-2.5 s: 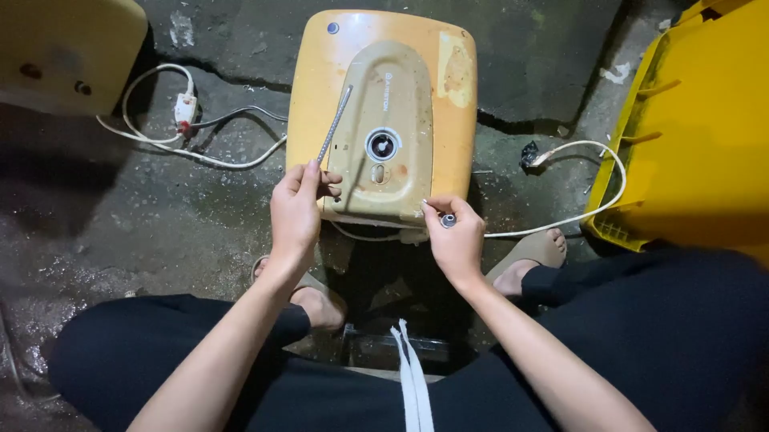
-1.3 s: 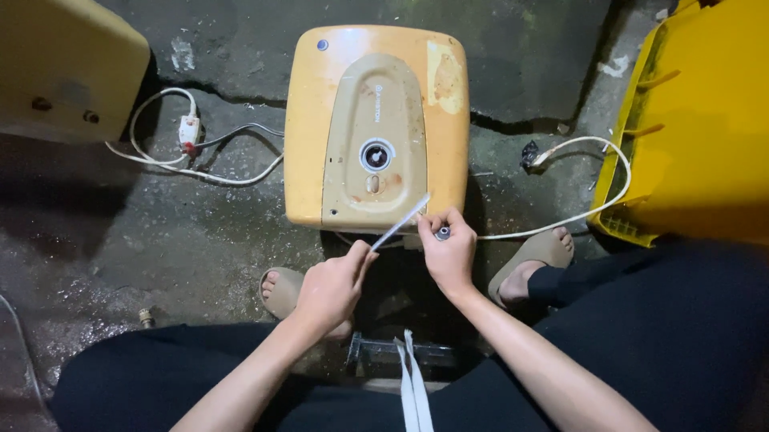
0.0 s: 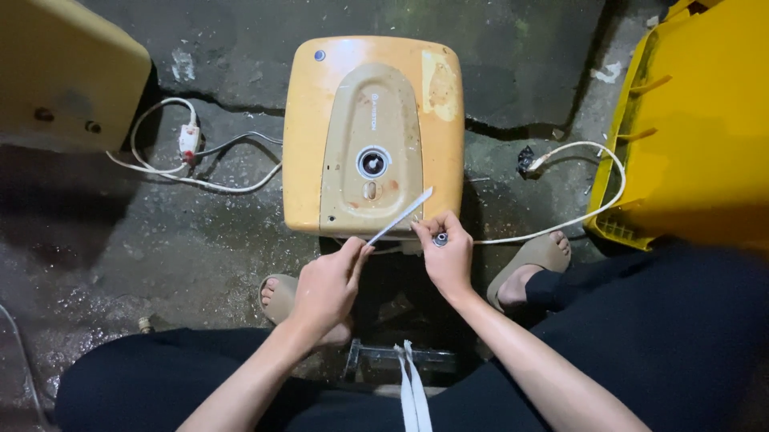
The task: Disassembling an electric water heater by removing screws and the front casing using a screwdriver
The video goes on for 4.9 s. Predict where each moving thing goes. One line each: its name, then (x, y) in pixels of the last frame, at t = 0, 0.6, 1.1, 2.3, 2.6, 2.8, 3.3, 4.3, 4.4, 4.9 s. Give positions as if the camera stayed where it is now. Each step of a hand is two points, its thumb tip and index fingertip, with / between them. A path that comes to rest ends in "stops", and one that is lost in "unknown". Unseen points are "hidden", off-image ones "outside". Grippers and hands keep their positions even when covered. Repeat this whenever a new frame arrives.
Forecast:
left hand: (369, 251)/(361, 260) (369, 261)/(360, 270) (368, 253)/(359, 262) (373, 250)/(368, 262) (372, 247)/(368, 261) (373, 249)/(369, 263) (377, 254)/(370, 270) (376, 254)/(375, 262) (376, 259)/(371, 273) (373, 250)/(370, 262)

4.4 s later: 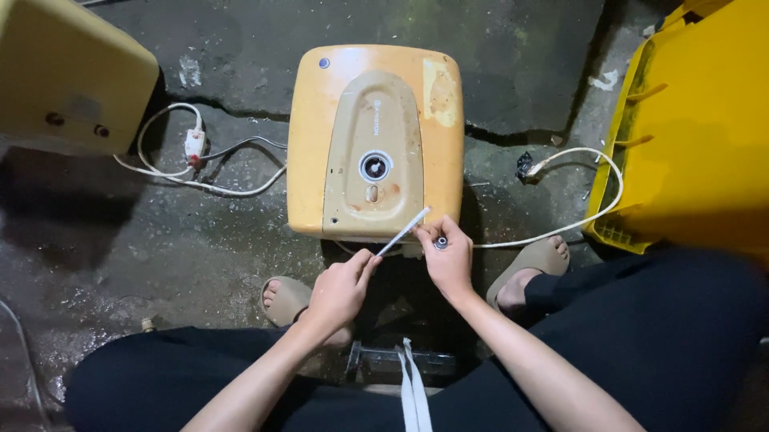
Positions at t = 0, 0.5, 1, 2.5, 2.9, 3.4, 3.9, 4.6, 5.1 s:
thin ribbed metal rod: (401, 233) (400, 223) (399, 221) (401, 210) (401, 226) stops
left hand: (377, 260)/(372, 274) (374, 252)/(371, 264) (372, 255)/(368, 263) (371, 241)/(368, 255) (370, 247)/(364, 263) (362, 252)/(357, 261) (364, 250)/(356, 259) (365, 248)/(357, 259) (373, 254)/(364, 257)
right hand: (416, 231)/(430, 242) (414, 228)/(430, 241) (411, 230)/(426, 243) (419, 226)/(420, 214) (416, 228)/(428, 200) stops

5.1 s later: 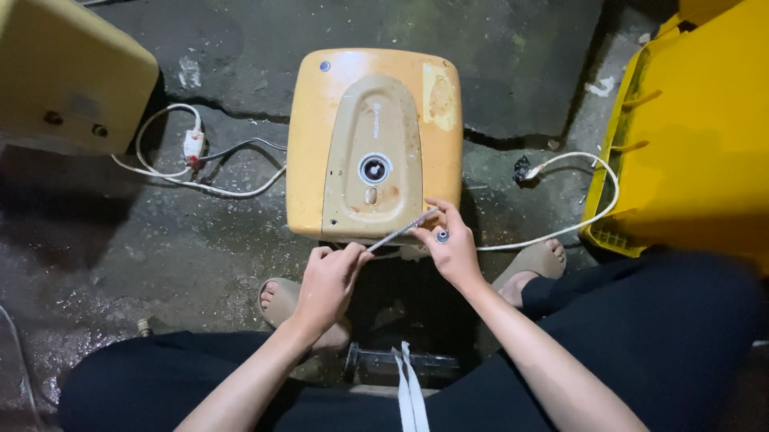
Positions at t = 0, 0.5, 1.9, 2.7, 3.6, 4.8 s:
thin ribbed metal rod: (399, 232) (382, 216) (366, 196) (372, 201) (395, 223) (388, 243)
screwdriver with metal socket end: (442, 235) (443, 234) (445, 249) (430, 257) stops
left hand: (372, 256)/(363, 260) (357, 249)/(351, 260) (342, 229)/(346, 248) (347, 232)/(348, 256) (369, 257)/(364, 262) (359, 259)/(349, 269)
right hand: (413, 233)/(426, 202) (414, 234)/(416, 212) (426, 226)/(431, 223) (414, 235)/(415, 237) (417, 237)/(426, 250) (413, 237)/(426, 253)

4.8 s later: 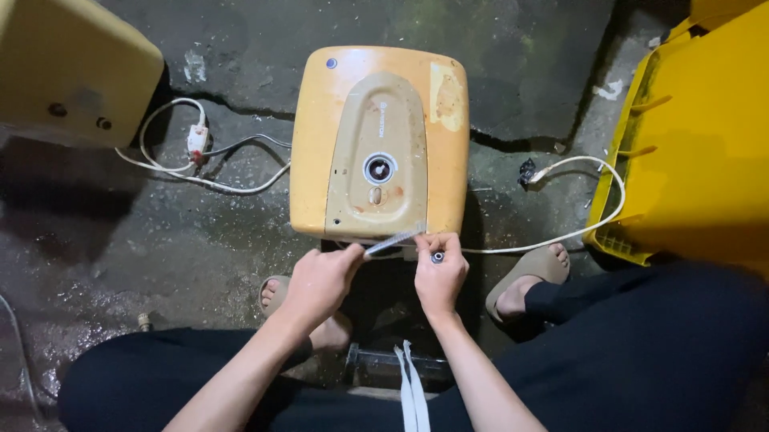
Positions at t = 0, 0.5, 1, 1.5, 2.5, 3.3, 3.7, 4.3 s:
thin ribbed metal rod: (392, 242) (394, 230) (392, 229) (392, 234) (388, 216) (365, 181) (351, 176) (345, 169)
left hand: (362, 257)/(352, 267) (361, 250)/(354, 260) (355, 250)/(351, 254) (357, 247)/(356, 250) (359, 239)/(359, 255) (336, 213)/(343, 228) (321, 208)/(334, 224) (317, 206)/(329, 222)
right hand: (416, 236)/(429, 253) (414, 235)/(429, 254) (415, 236)/(430, 253) (413, 237)/(428, 252) (412, 234)/(424, 246) (418, 234)/(426, 232) (427, 233)/(430, 226) (421, 239)/(420, 237)

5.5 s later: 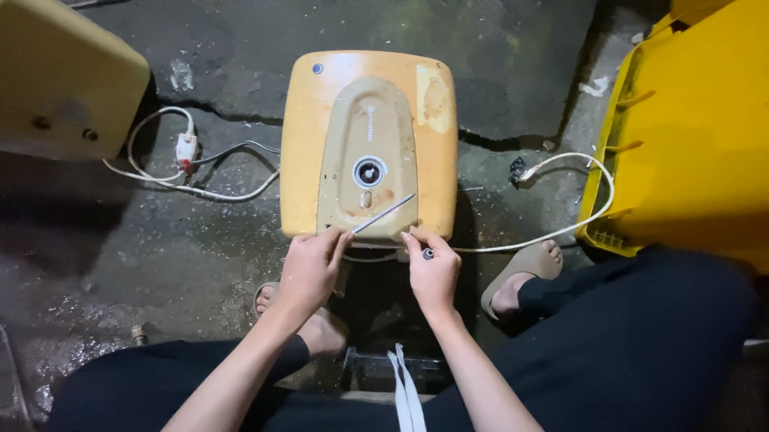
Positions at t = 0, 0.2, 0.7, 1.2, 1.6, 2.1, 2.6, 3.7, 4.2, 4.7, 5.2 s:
thin ribbed metal rod: (382, 215) (378, 214) (393, 210) (390, 225) (397, 216) (395, 229) (392, 234) (398, 238) (401, 227) (381, 205) (388, 217)
left hand: (351, 237)/(341, 252) (346, 233)/(342, 249) (357, 234)/(362, 239) (353, 242)/(357, 247) (362, 241)/(353, 250) (359, 245)/(354, 253) (358, 250)/(352, 256) (365, 254)/(357, 258) (366, 247)/(362, 248) (346, 225)/(347, 226) (351, 231)/(353, 232)
right hand: (408, 237)/(412, 231) (406, 240)/(409, 241) (406, 240)/(406, 249) (410, 238)/(409, 244) (408, 238)/(409, 244) (408, 238)/(408, 244) (408, 238)/(410, 246) (410, 240)/(412, 246) (408, 240)/(409, 246) (405, 239)/(408, 243) (408, 237)/(408, 240)

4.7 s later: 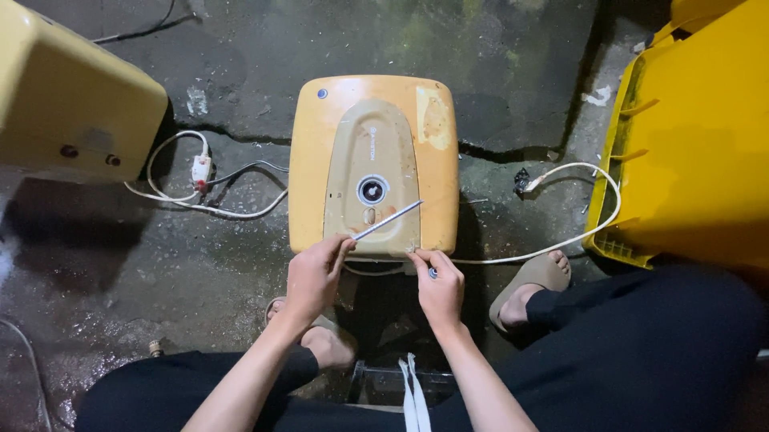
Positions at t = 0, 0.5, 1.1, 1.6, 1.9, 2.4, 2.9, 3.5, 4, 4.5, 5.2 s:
thin ribbed metal rod: (386, 221) (392, 233) (394, 233) (396, 235) (396, 235) (399, 238) (401, 239) (399, 233) (397, 230) (397, 230) (353, 208)
screwdriver with metal socket end: (433, 272) (433, 272) (434, 264) (443, 292) (437, 263) (437, 265) (430, 271) (437, 266) (439, 262) (437, 263) (440, 252)
left hand: (351, 241)/(352, 242) (357, 247)/(358, 248) (358, 248)/(359, 252) (358, 250)/(357, 252) (358, 250)/(358, 254) (361, 251)/(361, 256) (366, 251)/(362, 254) (361, 247)/(360, 252) (358, 244)/(359, 250) (359, 245)/(357, 251) (322, 227)/(322, 237)
right hand: (410, 254)/(412, 258) (412, 252)/(412, 255) (422, 253)/(419, 259) (425, 249)/(425, 255) (423, 250)/(422, 255) (416, 250)/(416, 250) (412, 252)/(410, 256) (425, 244)/(422, 248) (425, 251)/(425, 250) (425, 252)/(422, 252) (423, 240)/(420, 237)

